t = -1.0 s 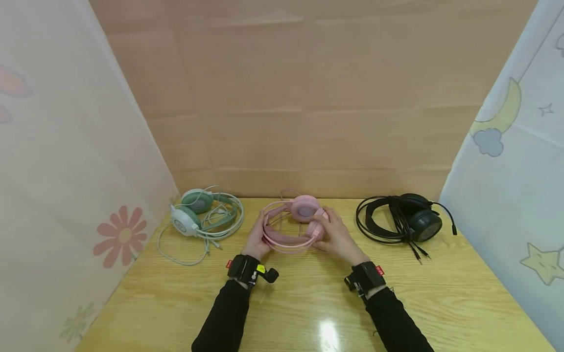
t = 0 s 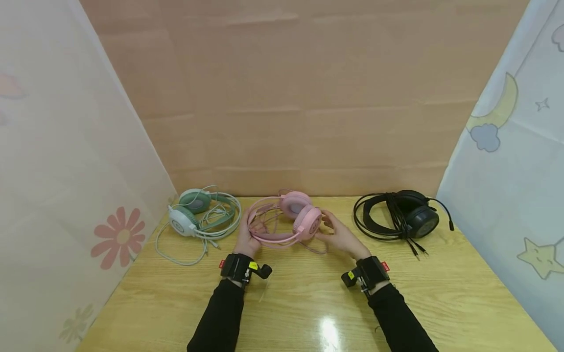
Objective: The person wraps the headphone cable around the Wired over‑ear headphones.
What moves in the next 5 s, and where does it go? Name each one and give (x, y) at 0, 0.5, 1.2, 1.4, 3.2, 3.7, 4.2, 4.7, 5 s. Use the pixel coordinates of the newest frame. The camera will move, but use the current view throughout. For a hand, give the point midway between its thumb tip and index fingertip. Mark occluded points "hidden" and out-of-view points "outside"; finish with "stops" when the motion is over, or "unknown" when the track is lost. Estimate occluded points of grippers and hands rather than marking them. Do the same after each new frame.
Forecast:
left hand: (250, 215) (251, 215) (254, 224) (255, 224) stops
right hand: (323, 223) (324, 218) (334, 203) (334, 201) (326, 196) (326, 211) unknown

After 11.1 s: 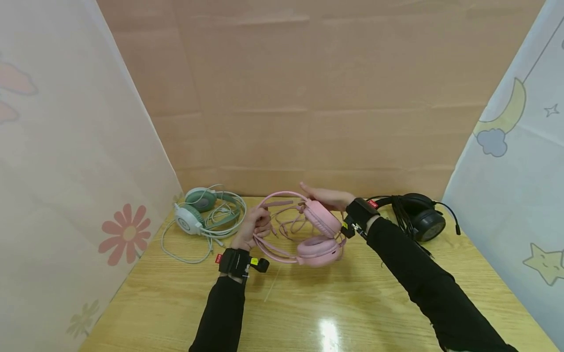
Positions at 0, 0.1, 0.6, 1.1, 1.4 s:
right hand: (304, 199) (301, 199) (303, 187) (311, 167) (322, 155)

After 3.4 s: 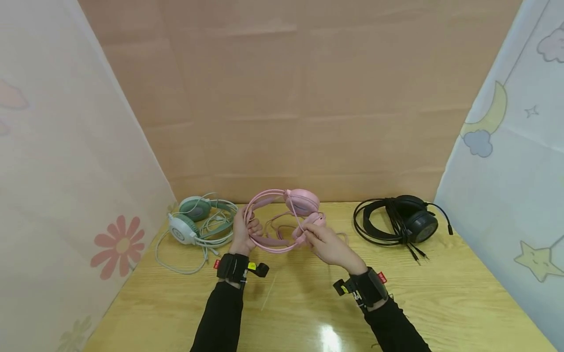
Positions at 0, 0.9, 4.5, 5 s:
pink wired over-ear headphones: (286, 220) (287, 218) (294, 226) (295, 227)
right hand: (305, 237) (305, 250) unknown

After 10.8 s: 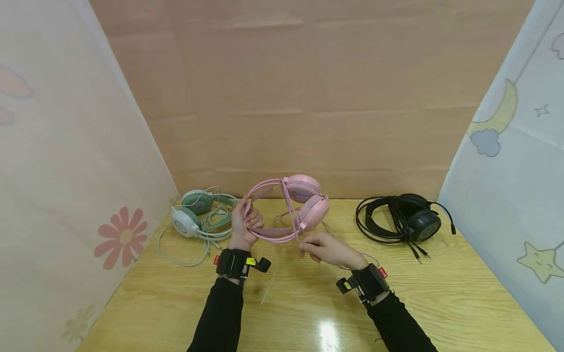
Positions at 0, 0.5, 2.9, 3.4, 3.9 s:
pink wired over-ear headphones: (287, 207) (284, 206) (293, 214) (294, 216) (295, 218)

